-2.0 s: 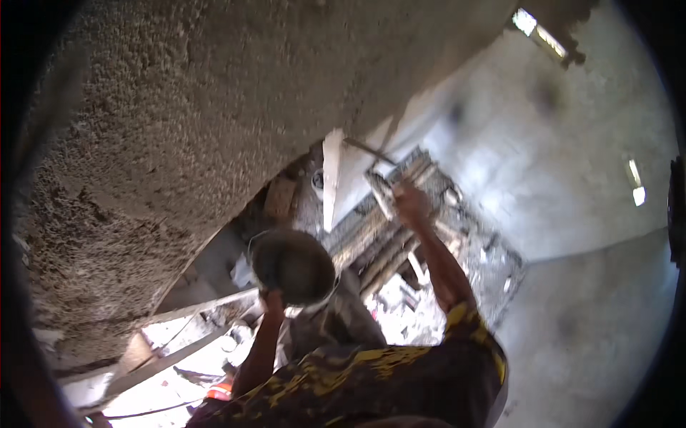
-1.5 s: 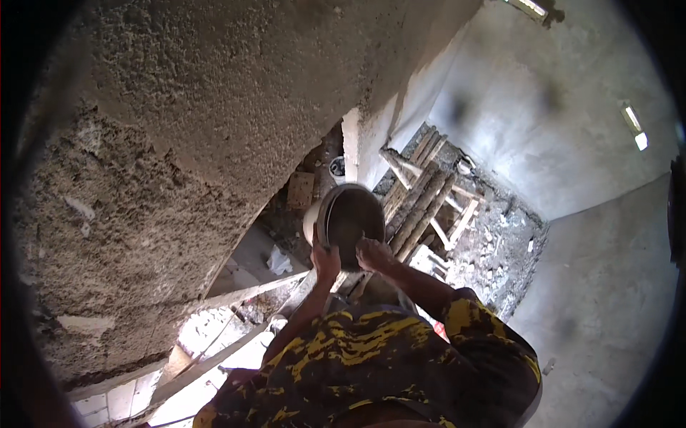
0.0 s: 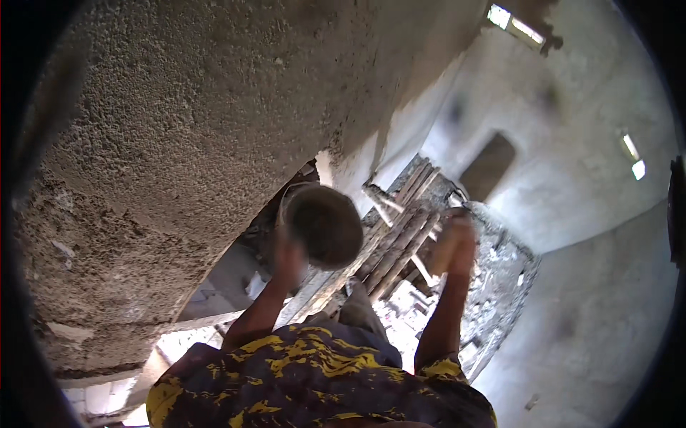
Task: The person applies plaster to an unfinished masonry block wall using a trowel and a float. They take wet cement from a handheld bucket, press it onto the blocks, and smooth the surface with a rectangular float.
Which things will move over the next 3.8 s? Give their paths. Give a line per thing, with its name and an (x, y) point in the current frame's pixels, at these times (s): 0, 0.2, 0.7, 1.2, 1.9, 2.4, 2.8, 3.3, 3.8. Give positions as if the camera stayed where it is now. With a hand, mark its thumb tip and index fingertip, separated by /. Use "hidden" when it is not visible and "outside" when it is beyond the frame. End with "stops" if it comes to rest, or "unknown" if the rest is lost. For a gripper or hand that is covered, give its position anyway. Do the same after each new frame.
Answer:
black mortar bucket: (320, 226) (300, 252) (285, 296) (298, 263) (361, 192) (333, 226) (296, 265) (297, 244) (296, 234)
metal trowel with wooden handle: (472, 193) (573, 225) (325, 278) (300, 296) (421, 184) (627, 162) (343, 183) (301, 252) (314, 244)
left hand: (299, 247)/(295, 234) (284, 272)/(276, 260) (273, 307)/(264, 297) (280, 287)/(270, 263) (336, 217)/(335, 210) (317, 246)/(312, 237) (284, 279)/(271, 267) (276, 266)/(274, 251) (274, 261)/(268, 239)
right hand: (461, 228)/(450, 222) (553, 196)/(550, 205) (333, 291)/(336, 281) (295, 301)/(299, 303) (431, 210)/(423, 210) (596, 132)/(603, 137) (345, 216)/(353, 199) (308, 270)/(313, 265) (318, 260)/(319, 253)

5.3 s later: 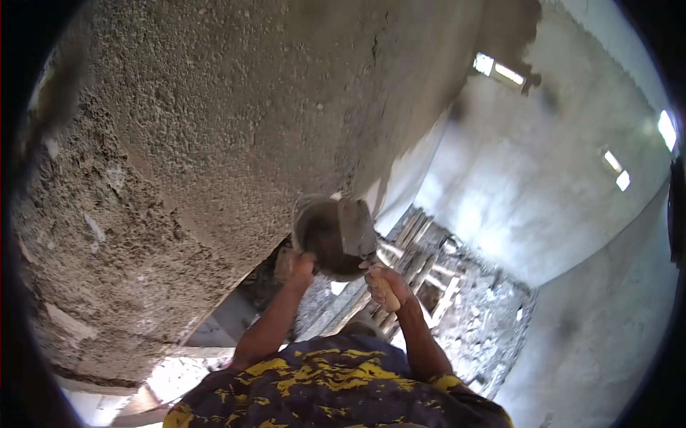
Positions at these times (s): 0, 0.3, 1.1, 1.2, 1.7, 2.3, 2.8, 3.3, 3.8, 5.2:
black mortar bucket: (327, 238) (310, 279) (281, 328) (281, 322) (280, 326) (268, 350) (266, 347) (275, 376) (343, 424) outside
metal trowel with wooden handle: (366, 253) (547, 182) (378, 132) (370, 97) (363, 16) (511, 178) (359, 278) (319, 326) (351, 303) (275, 317)
left hand: (311, 255)/(306, 245) (295, 290)/(292, 288) (267, 323)/(265, 324) (266, 322)/(264, 322) (261, 320)/(261, 322) (266, 335)/(270, 337) (255, 346)/(264, 346) (278, 395)/(283, 396) (356, 427)/outside outside
right hand: (379, 266)/(365, 266) (516, 187)/(523, 182) (363, 127)/(361, 131) (356, 91)/(352, 93) (366, 10)/(359, 13) (425, 175)/(436, 171) (339, 295)/(341, 297) (327, 328)/(332, 330) (343, 305)/(347, 304) (283, 324)/(286, 319)

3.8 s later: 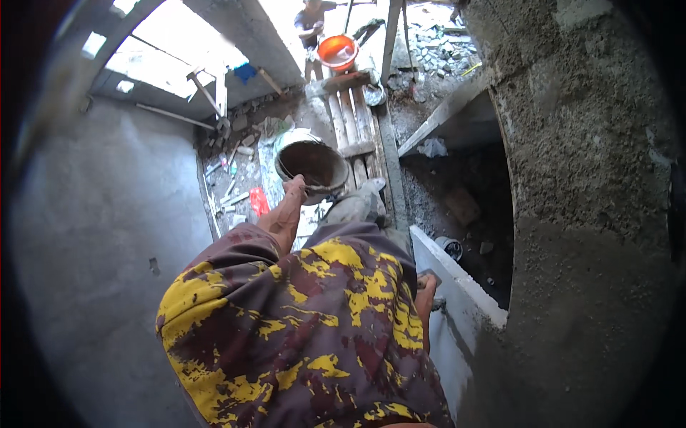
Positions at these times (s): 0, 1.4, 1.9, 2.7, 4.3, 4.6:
black mortar bucket: (311, 169) (282, 104) (265, 80) (296, 20) hidden hidden
metal trowel with wooden handle: (424, 284) (452, 197) (419, 97) (354, 67) hidden hidden
left hand: (300, 178)/(293, 179) (270, 114)/(268, 125) (261, 83)/(260, 92) (289, 24)/(287, 29) unknown
right hand: (428, 275)/(425, 278) (441, 193)/(442, 198) (411, 98)/(412, 101) (354, 54)/(353, 60) (396, 61)/(399, 63) (404, 66)/(407, 66)

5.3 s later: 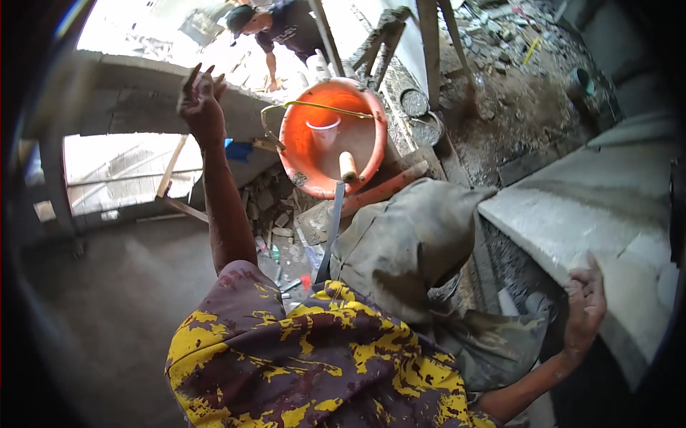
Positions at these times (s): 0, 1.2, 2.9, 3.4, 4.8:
rectangular wooden float: hidden hidden (535, 381) outside outside
black bucket full of wet cement: hidden hidden hidden (260, 1) (180, 71)
left hand: (212, 78)/(207, 65) (350, 209)/(351, 192) (230, 113)/(248, 103) (265, 95)/(266, 93) (155, 81)/(151, 90)
right hand: (573, 283)/(588, 254) (546, 237)/(551, 216) (540, 370)/(549, 366) outside unknown

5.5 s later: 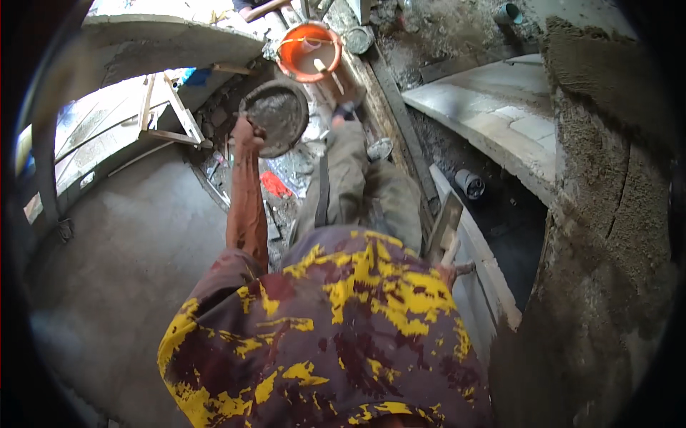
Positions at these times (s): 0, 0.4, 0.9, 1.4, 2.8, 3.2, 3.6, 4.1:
rectangular wooden float: (445, 233) (444, 269) (435, 260) (420, 256) (534, 416) outside hidden hidden
black bucket full of wet cement: (273, 118) (321, 126) (342, 109) (341, 102) hidden hidden hidden hidden
left hand: (245, 116)/(246, 126) (301, 122)/(304, 130) (340, 114)/(341, 118) (355, 94)/(332, 85) unknown
right hand: (437, 268)/(441, 273) (437, 290)/(438, 298) (428, 280)/(431, 285) (413, 278)/(415, 283) (521, 416)/(520, 413) outside unknown

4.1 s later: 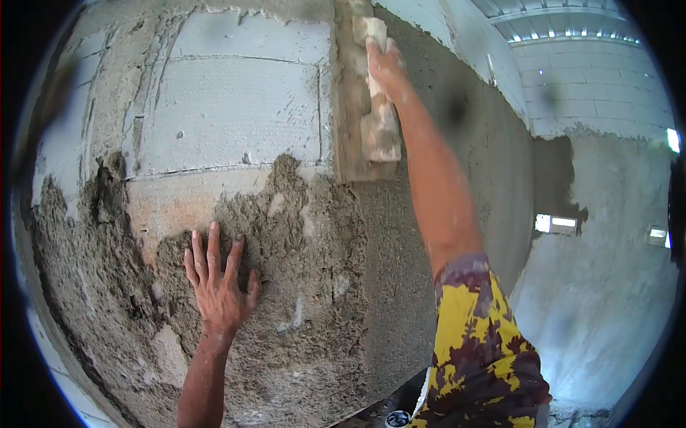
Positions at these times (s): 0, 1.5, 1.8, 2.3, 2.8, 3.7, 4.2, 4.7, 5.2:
rectangular wooden float: (366, 86) (383, 244) (386, 296) (380, 290) (377, 310) (383, 349) (390, 255) (400, 309) (389, 383)
left hand: (249, 272)/(238, 243) (258, 262)/(254, 235) (257, 268)/(246, 236) (253, 266)/(234, 230) (261, 263)/(239, 226) (241, 251)/(212, 211) (244, 264)/(221, 226) (235, 261)/(221, 217) (217, 248)/(205, 209)
right hand: (374, 51)/(377, 45) (399, 175)/(416, 161) (409, 270)/(417, 260) (392, 296)/(397, 279) (388, 335)/(399, 315) (386, 379)/(400, 371) (403, 240)/(405, 237) (409, 310)/(414, 314) (397, 387)/(400, 386)

